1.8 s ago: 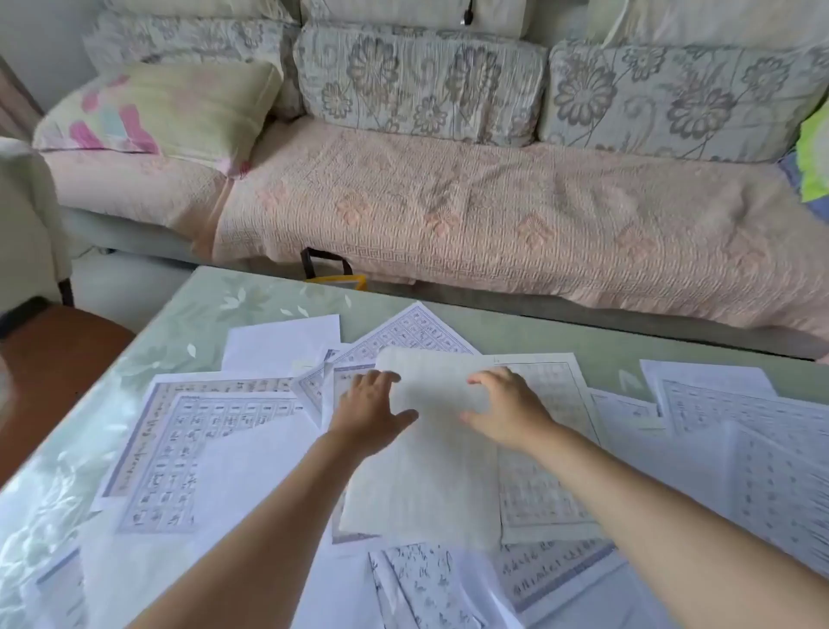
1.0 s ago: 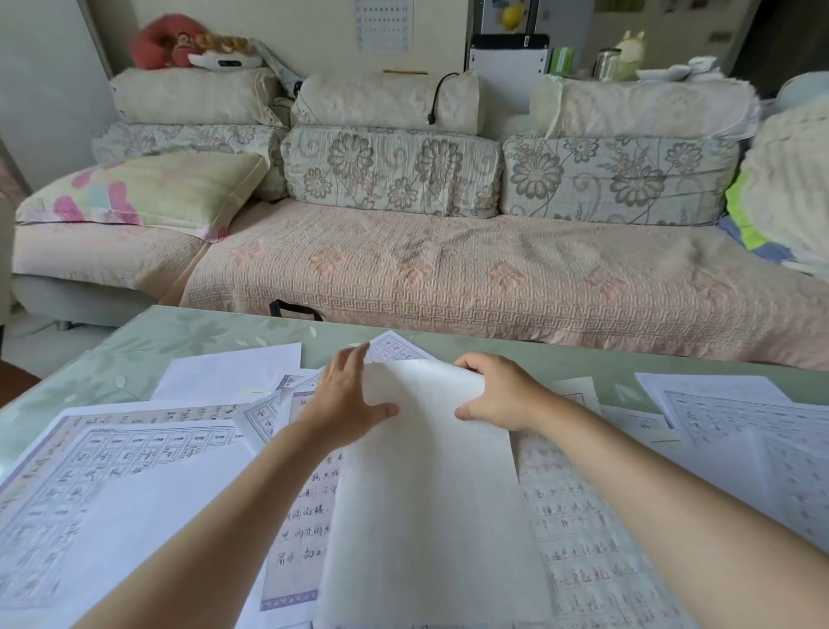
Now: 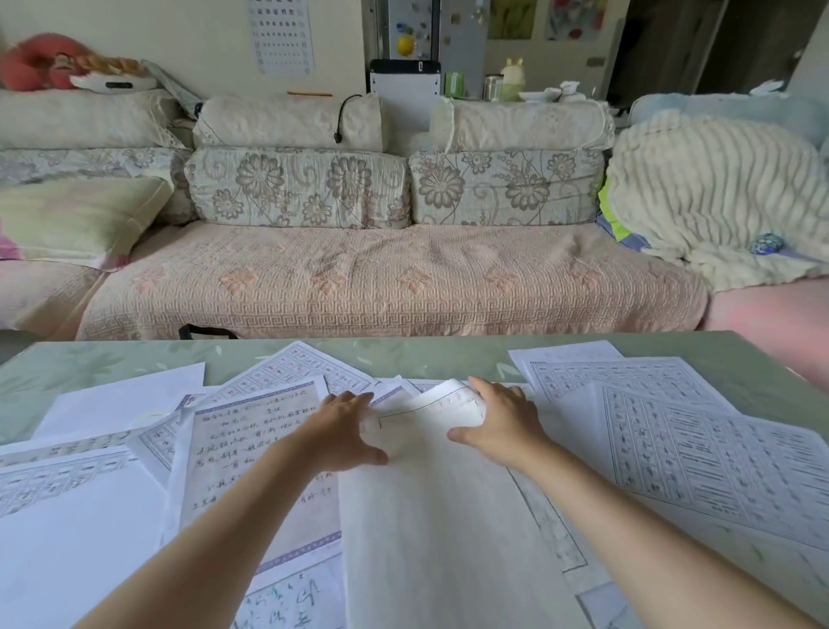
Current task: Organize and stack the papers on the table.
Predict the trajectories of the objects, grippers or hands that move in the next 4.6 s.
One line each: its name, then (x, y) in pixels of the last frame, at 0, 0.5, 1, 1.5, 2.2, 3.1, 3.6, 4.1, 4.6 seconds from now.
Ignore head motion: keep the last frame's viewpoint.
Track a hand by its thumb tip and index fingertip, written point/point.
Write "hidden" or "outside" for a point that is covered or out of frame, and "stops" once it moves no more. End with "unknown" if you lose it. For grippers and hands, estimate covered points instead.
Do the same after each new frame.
blank off-white sheets: (440, 519) (436, 511) (404, 584) outside outside outside outside outside hidden
character grid practice sheet: (712, 464) (712, 464) (712, 464) (712, 464) (712, 464) (641, 476) (484, 621) outside outside
left hand: (390, 455)/(373, 391) (381, 427)/(367, 410) (328, 504)/(330, 479) (394, 570)/(359, 530) (648, 513)/(640, 448) (653, 624)/(632, 570) (419, 598)/(387, 532) outside/(418, 576) (229, 613)/(218, 518)
right hand: (446, 432)/(467, 374) (467, 424)/(492, 370) (463, 483)/(462, 461) (585, 560)/(589, 499) (656, 507)/(675, 478) (636, 549)/(623, 532) outside/(563, 610) outside/(518, 579) (257, 616)/(280, 513)

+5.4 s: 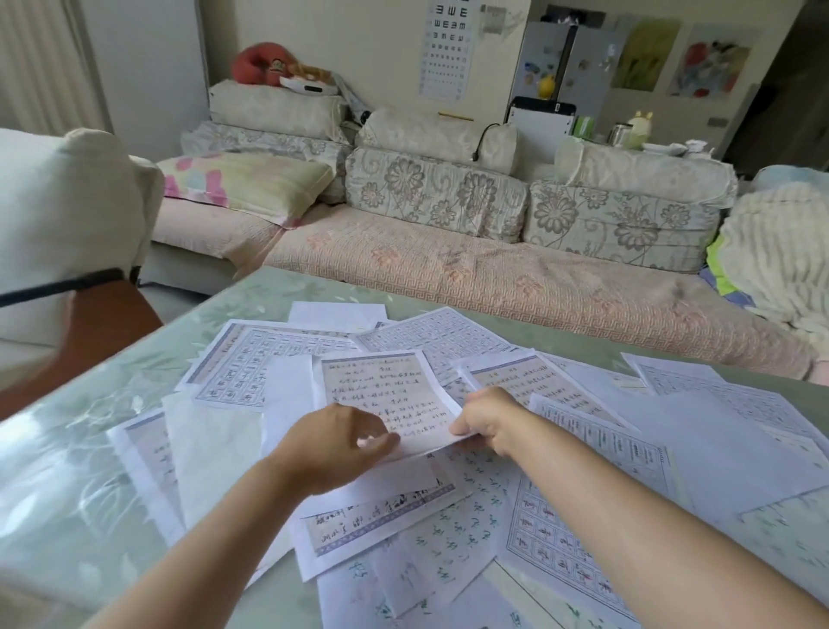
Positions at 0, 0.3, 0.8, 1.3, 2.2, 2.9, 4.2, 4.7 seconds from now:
purple-bordered handwritten poem sheet: (386, 405) (341, 426) (335, 428) (379, 431) (601, 507) (627, 422) (687, 426) outside
plain white sheet: (291, 402) (291, 402) (350, 510) (387, 544) (574, 612) hidden hidden hidden
left hand: (397, 429)/(389, 436) (284, 430)/(263, 409) (280, 427)/(260, 420) (318, 415)/(323, 408) (543, 464)/(533, 442) (584, 402)/(568, 393) (623, 406)/(616, 398) (792, 537)/(766, 491)
right hand: (453, 438)/(458, 410) (399, 444)/(405, 429) (381, 436)/(408, 417) (422, 435)/(422, 421) (651, 498)/(664, 496) (694, 433)/(695, 412) (777, 465)/(768, 446) outside

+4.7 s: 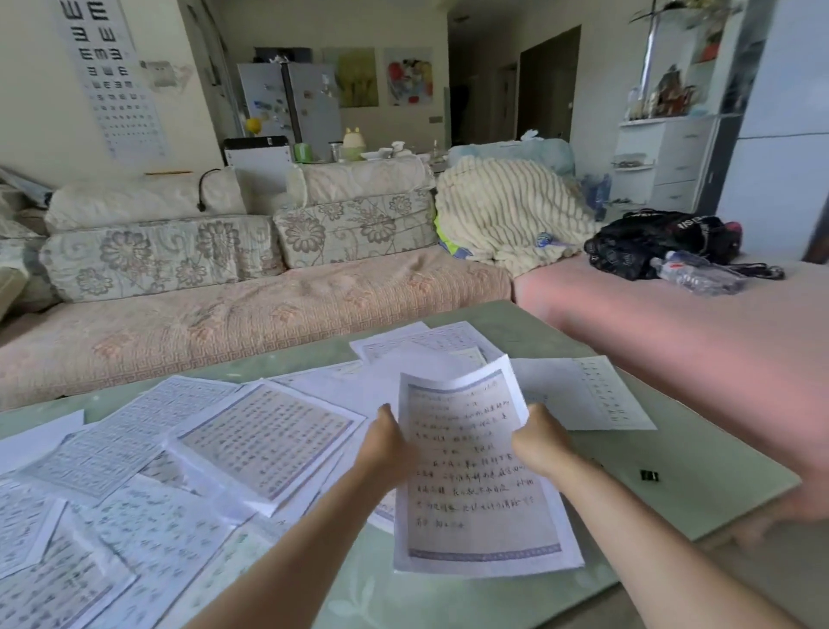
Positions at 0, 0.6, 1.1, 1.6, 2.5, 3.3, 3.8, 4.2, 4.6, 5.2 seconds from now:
purple-bordered handwritten poem sheet: (475, 469) (488, 481) (488, 448) stops
second purple-bordered poem sheet: (263, 434) (263, 434) (271, 431) (273, 428) (200, 455) (240, 472) (250, 452) (268, 462) (291, 456) (278, 467)
second character grid sheet: (129, 434) (129, 434) (129, 434) (129, 434) (129, 434) (129, 434) (129, 434) (129, 434) (122, 429) (111, 425)
left hand: (406, 444)/(397, 417) (418, 441)/(405, 416) (311, 479)/(284, 431) (248, 481)/(268, 447) (216, 505)/(214, 477) (200, 549)/(223, 497) (157, 475)/(128, 472) (159, 464)/(158, 464) (151, 468)/(122, 453) (119, 444)/(125, 456)
right hand: (522, 438)/(516, 425) (483, 459)/(475, 442) (335, 451)/(326, 414) (303, 454)/(287, 452) (291, 488)/(273, 489) (264, 483)/(295, 453) (281, 460)/(274, 445) (270, 461)/(271, 442) (287, 453)/(305, 434) (287, 455)/(296, 441)

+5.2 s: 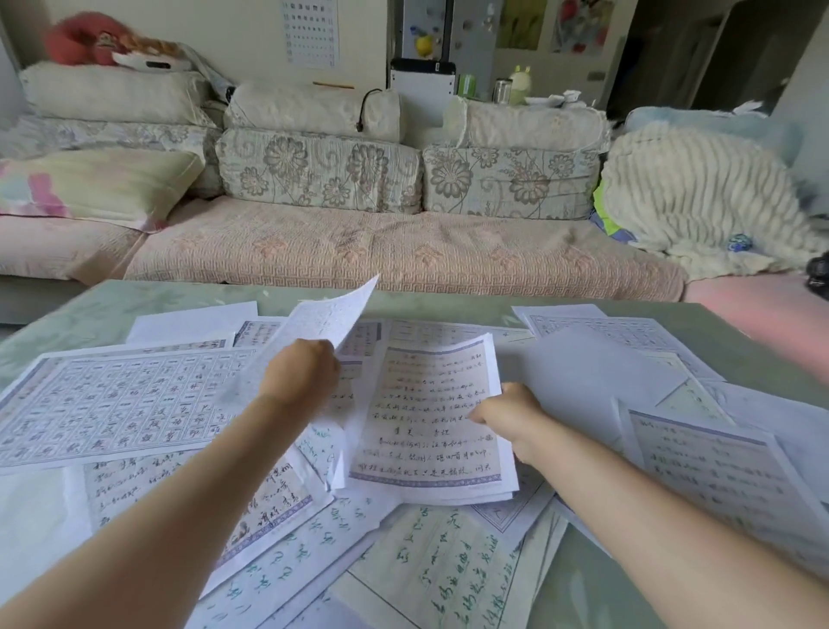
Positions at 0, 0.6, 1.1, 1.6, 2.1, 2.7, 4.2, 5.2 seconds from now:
second character grid sheet: (311, 331) (446, 413) (433, 333) (446, 347) (487, 358) (752, 530) (730, 506) (730, 506)
blank white sheets: (596, 379) (596, 379) (596, 379) (596, 379) (596, 379) (596, 379) (506, 384) (475, 397)
left hand: (319, 353)/(319, 367) (442, 407)/(450, 413) (377, 328)/(369, 330) (395, 345)/(374, 317) (420, 362)/(420, 354) (647, 474)/(626, 458) (452, 443)/(469, 431) (479, 451)/(477, 463)
right hand: (472, 418)/(477, 404) (491, 428)/(482, 414) (495, 378)/(484, 344) (515, 366)/(517, 331) (572, 380)/(556, 354) outside/(823, 522) (511, 420)/(499, 410) (536, 430)/(538, 376)

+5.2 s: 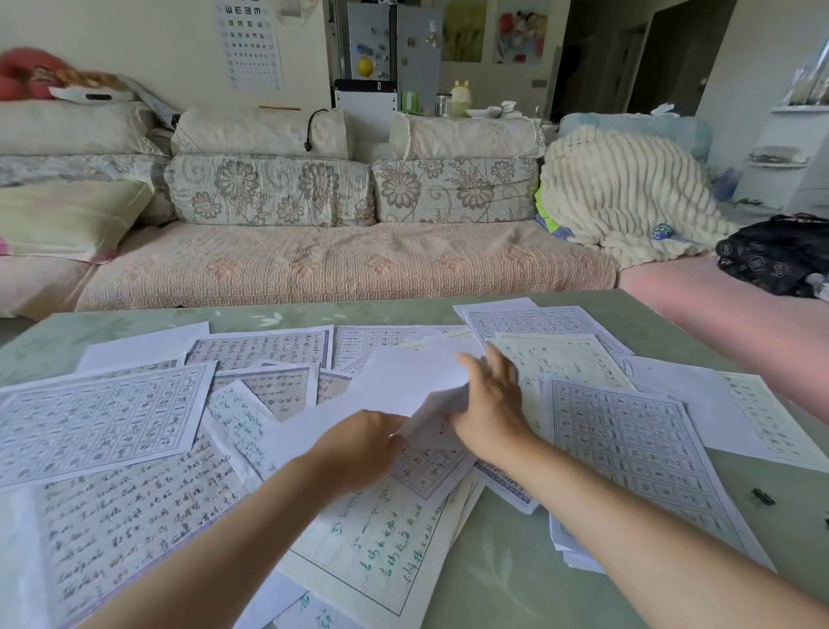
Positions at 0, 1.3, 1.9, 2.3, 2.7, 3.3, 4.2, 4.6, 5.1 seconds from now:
blank white sheets: (402, 386) (359, 376) (294, 354) (262, 466) (228, 503) (182, 493) stops
third character grid sheet: (97, 421) (97, 421) (97, 421) (97, 421) (97, 421) (103, 428) (77, 447) (114, 507) (153, 469)
left hand: (402, 432)/(402, 443) (325, 356)/(320, 330) (262, 368)/(252, 345) (163, 439)/(172, 419) (162, 474)/(141, 420) (145, 469)/(143, 445) outside/(33, 474) outside outside
right hand: (457, 410)/(458, 364) (432, 364)/(440, 366) (405, 366)/(406, 332) (355, 402)/(358, 387) (290, 431)/(289, 395) (189, 449)/(202, 423) (163, 436)/(156, 458) (176, 417)/(158, 467) (135, 466)/(133, 451)

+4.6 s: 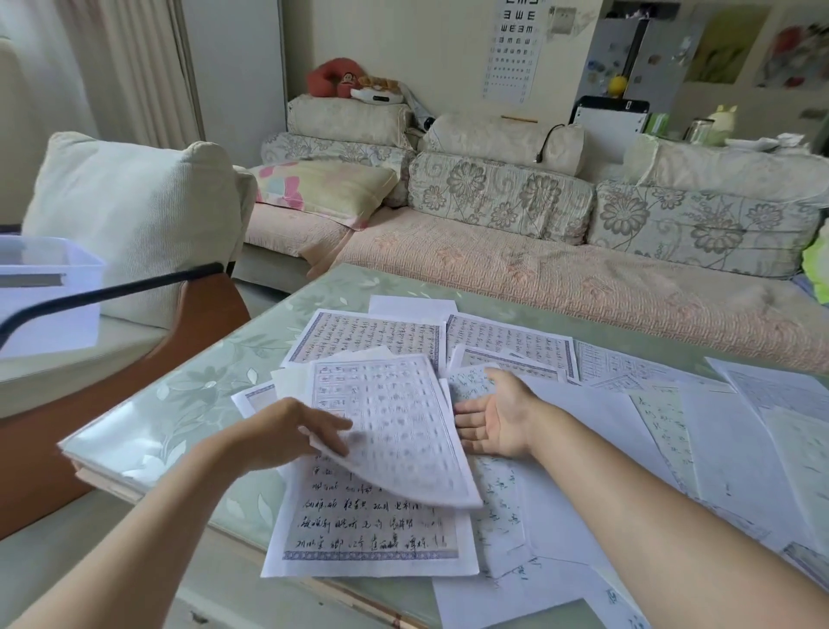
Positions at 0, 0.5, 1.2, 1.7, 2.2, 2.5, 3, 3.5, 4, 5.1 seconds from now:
third character grid sheet: (389, 428) (409, 410) (372, 413) (376, 425) (420, 395) (414, 396) (514, 384) (581, 462) (569, 450) (460, 454)
purple-bordered densely written sheet: (376, 519) (376, 519) (368, 498) (339, 497) (386, 495) (367, 500) (656, 527) (762, 579) (783, 589) (520, 554)
left hand: (323, 451)/(352, 452) (329, 388)/(307, 349) (325, 416)/(289, 359) (324, 422)/(296, 383) (311, 377)/(297, 405) (361, 363)/(347, 350) (472, 377)/(460, 369) (533, 426)/(512, 409) (533, 429)/(489, 390) (400, 420)/(385, 408)
right hand: (478, 378)/(451, 413) (447, 406)/(447, 393) (412, 388)/(416, 368) (398, 403)/(411, 386) (450, 390)/(451, 380) (455, 394)/(452, 379) (571, 392)/(568, 380) (647, 457)/(654, 452) (623, 455)/(626, 435) (501, 419)/(521, 406)

